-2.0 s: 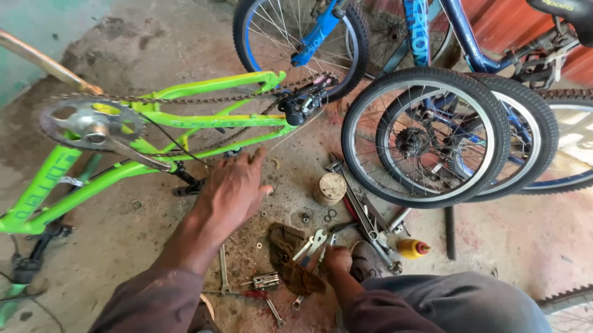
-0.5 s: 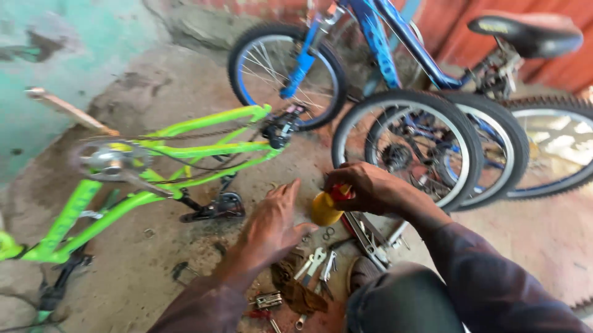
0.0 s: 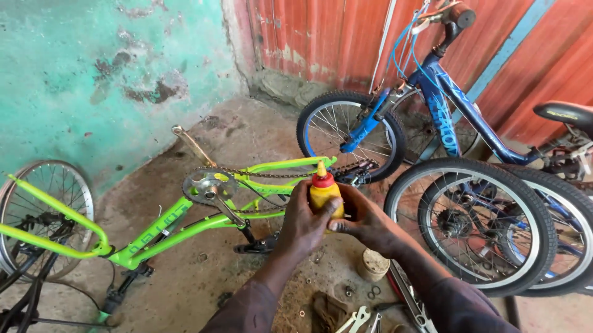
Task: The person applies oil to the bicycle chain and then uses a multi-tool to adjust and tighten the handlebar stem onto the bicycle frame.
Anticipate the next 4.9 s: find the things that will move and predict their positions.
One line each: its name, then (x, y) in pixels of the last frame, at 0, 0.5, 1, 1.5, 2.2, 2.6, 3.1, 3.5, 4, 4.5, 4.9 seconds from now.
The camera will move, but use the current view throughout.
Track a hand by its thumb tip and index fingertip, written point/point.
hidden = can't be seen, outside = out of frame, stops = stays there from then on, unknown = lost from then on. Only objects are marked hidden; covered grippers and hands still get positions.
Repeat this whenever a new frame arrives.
yellow oil bottle with red cap: (325, 195) (325, 214) (326, 215) (331, 215) (348, 198) (372, 179) (382, 172) (384, 177) (393, 173) (393, 174) (414, 170)
left hand: (343, 200)/(322, 185) (324, 190)/(333, 187) (318, 192)/(301, 205) (309, 208)/(312, 200) (295, 267)/(283, 255) (266, 260)/(281, 255) (264, 267)/(270, 266) (285, 255)/(289, 266) (295, 246)/(306, 249) (329, 239)/(316, 239) (345, 213)/(341, 210)
right hand: (324, 225)/(326, 181) (326, 239)/(323, 209) (320, 240)/(338, 209) (326, 239)/(337, 199) (329, 217)/(348, 198) (368, 174)/(376, 181) (400, 165)/(390, 170) (403, 169)/(396, 171) (407, 159)/(401, 167) (407, 161)/(406, 170) (427, 154)/(427, 172)

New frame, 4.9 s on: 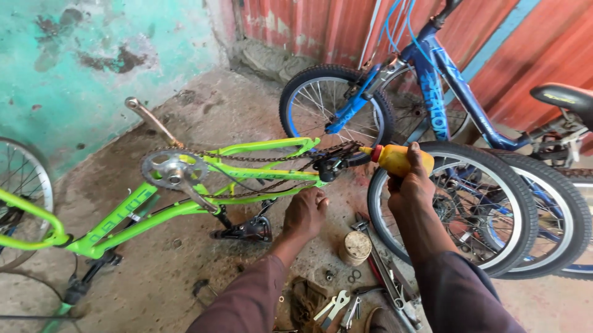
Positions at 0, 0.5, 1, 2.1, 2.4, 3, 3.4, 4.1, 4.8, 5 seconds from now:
yellow oil bottle with red cap: (400, 160) (404, 158) (394, 155) (390, 153) (391, 153) (392, 157) (386, 160) (382, 162) (354, 179) (339, 185)
thin gear cable with black housing: (259, 191) (259, 191) (274, 192) (280, 193) (280, 194) (280, 196) (278, 194) (274, 197) (275, 200) (267, 205)
left hand: (326, 203)/(322, 200) (368, 193)/(355, 169) (363, 181)/(357, 169) (349, 172)/(352, 161) (349, 172)/(352, 161) (352, 176)/(354, 164) (352, 183)/(354, 171) (348, 183)/(350, 177) (316, 197)/(316, 193) (304, 201)/(304, 196)
right hand: (416, 143)/(414, 162) (418, 141)/(419, 160) (392, 138)/(416, 154) (378, 143)/(410, 148) (381, 142)/(411, 148) (382, 145)/(412, 151) (376, 149)/(406, 154) (368, 150)/(400, 153) (341, 168)/(369, 170) (325, 177)/(354, 177)

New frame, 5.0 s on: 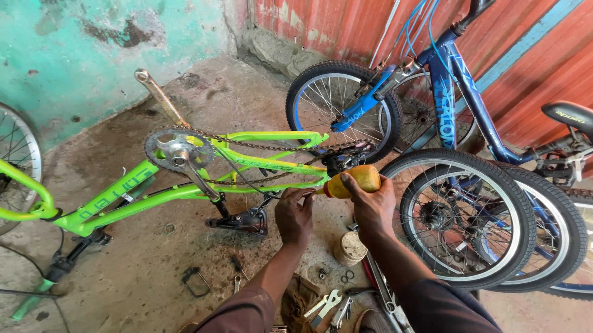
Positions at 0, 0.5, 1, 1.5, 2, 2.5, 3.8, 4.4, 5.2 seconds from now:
yellow oil bottle with red cap: (352, 182) (344, 186) (359, 181) (403, 165) (360, 179) (382, 177) (303, 268) stops
thin gear cable with black housing: (271, 196) (262, 198) (273, 194) (269, 191) (254, 182) (253, 175) (241, 173) (233, 156) (233, 155)
left hand: (313, 195)/(313, 190) (300, 200)/(303, 194) (312, 196)/(317, 191) (322, 188)/(314, 193) (307, 193)/(308, 194) (297, 190)/(300, 190) (293, 191)/(293, 192) (283, 173)/(282, 175) (278, 172)/(279, 180)
right hand: (341, 172)/(368, 176) (330, 180)/(361, 179) (348, 172)/(379, 173) (399, 153)/(417, 158) (360, 167)/(374, 165) (389, 190)/(378, 172) (313, 173)/(312, 168) (308, 187)/(308, 170) (312, 184)/(311, 167)

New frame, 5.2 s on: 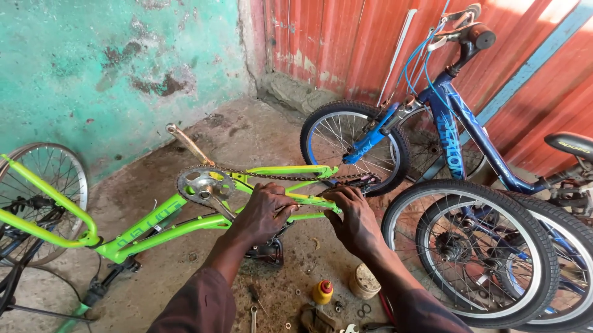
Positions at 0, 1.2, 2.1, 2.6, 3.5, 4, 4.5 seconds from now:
yellow oil bottle with red cap: (322, 292) (326, 279) (345, 210) (334, 211) stops
thin gear cable with black housing: (255, 188) (257, 207) (256, 220) stops
left hand: (294, 202)/(295, 210) (300, 220)/(302, 223) (298, 231)/(301, 227) (300, 230)/(304, 229) (298, 228)/(302, 230) (300, 226)/(303, 227) (301, 225)/(304, 226)
right hand: (324, 213)/(323, 197) (317, 286)/(331, 277) (341, 205)/(356, 194) (324, 210)/(343, 194) (322, 215)/(341, 197) stops

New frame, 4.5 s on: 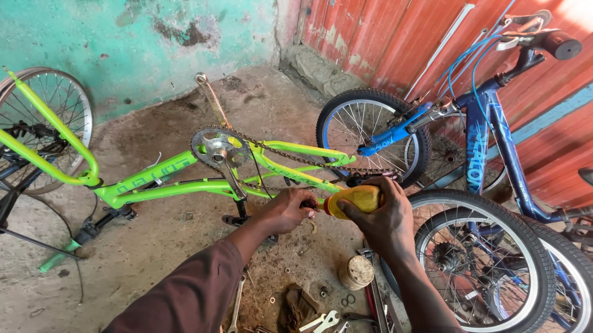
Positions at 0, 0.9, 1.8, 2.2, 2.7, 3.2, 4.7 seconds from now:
yellow oil bottle with red cap: (352, 202) (415, 180) (448, 172) (387, 222) (315, 270) (303, 272) (303, 272)
thin gear cable with black housing: (270, 195) (304, 195) (306, 191) (277, 189) (270, 193) (290, 205) (320, 202)
left hand: (310, 209)/(313, 210) (361, 210)/(355, 207) (370, 215)/(364, 208) (321, 204)/(318, 206) (308, 214)/(306, 204) (290, 211)/(289, 205) (305, 200)/(297, 204)
right hand: (341, 204)/(364, 186) (444, 166)/(425, 175) (464, 172)/(445, 180) (396, 238)/(381, 210) (308, 279)/(319, 268) (333, 266)/(343, 268) (339, 214)/(340, 207)

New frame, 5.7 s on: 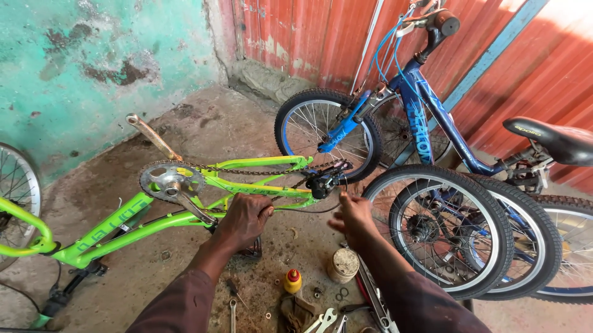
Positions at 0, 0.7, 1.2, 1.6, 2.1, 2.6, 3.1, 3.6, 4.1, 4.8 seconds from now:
thin gear cable with black housing: (295, 209) (298, 204) (310, 200) (320, 198) (306, 188) (334, 158) (331, 152) (333, 150) (318, 153) (304, 168)
left hand: (273, 202)/(268, 214) (277, 201)/(278, 200) (305, 228)/(303, 218) (295, 185)/(310, 186) (309, 195)/(306, 188) (320, 182)/(311, 194) (320, 183)/(316, 195) stops
right hand: (343, 194)/(351, 201) (351, 192)/(352, 184) (355, 183)/(352, 177) (353, 180)/(353, 181) (313, 185)/(319, 188) (347, 164)/(350, 165) (353, 161)/(350, 164) (353, 160)/(353, 163) (331, 164)/(327, 146) (306, 165)/(321, 179)

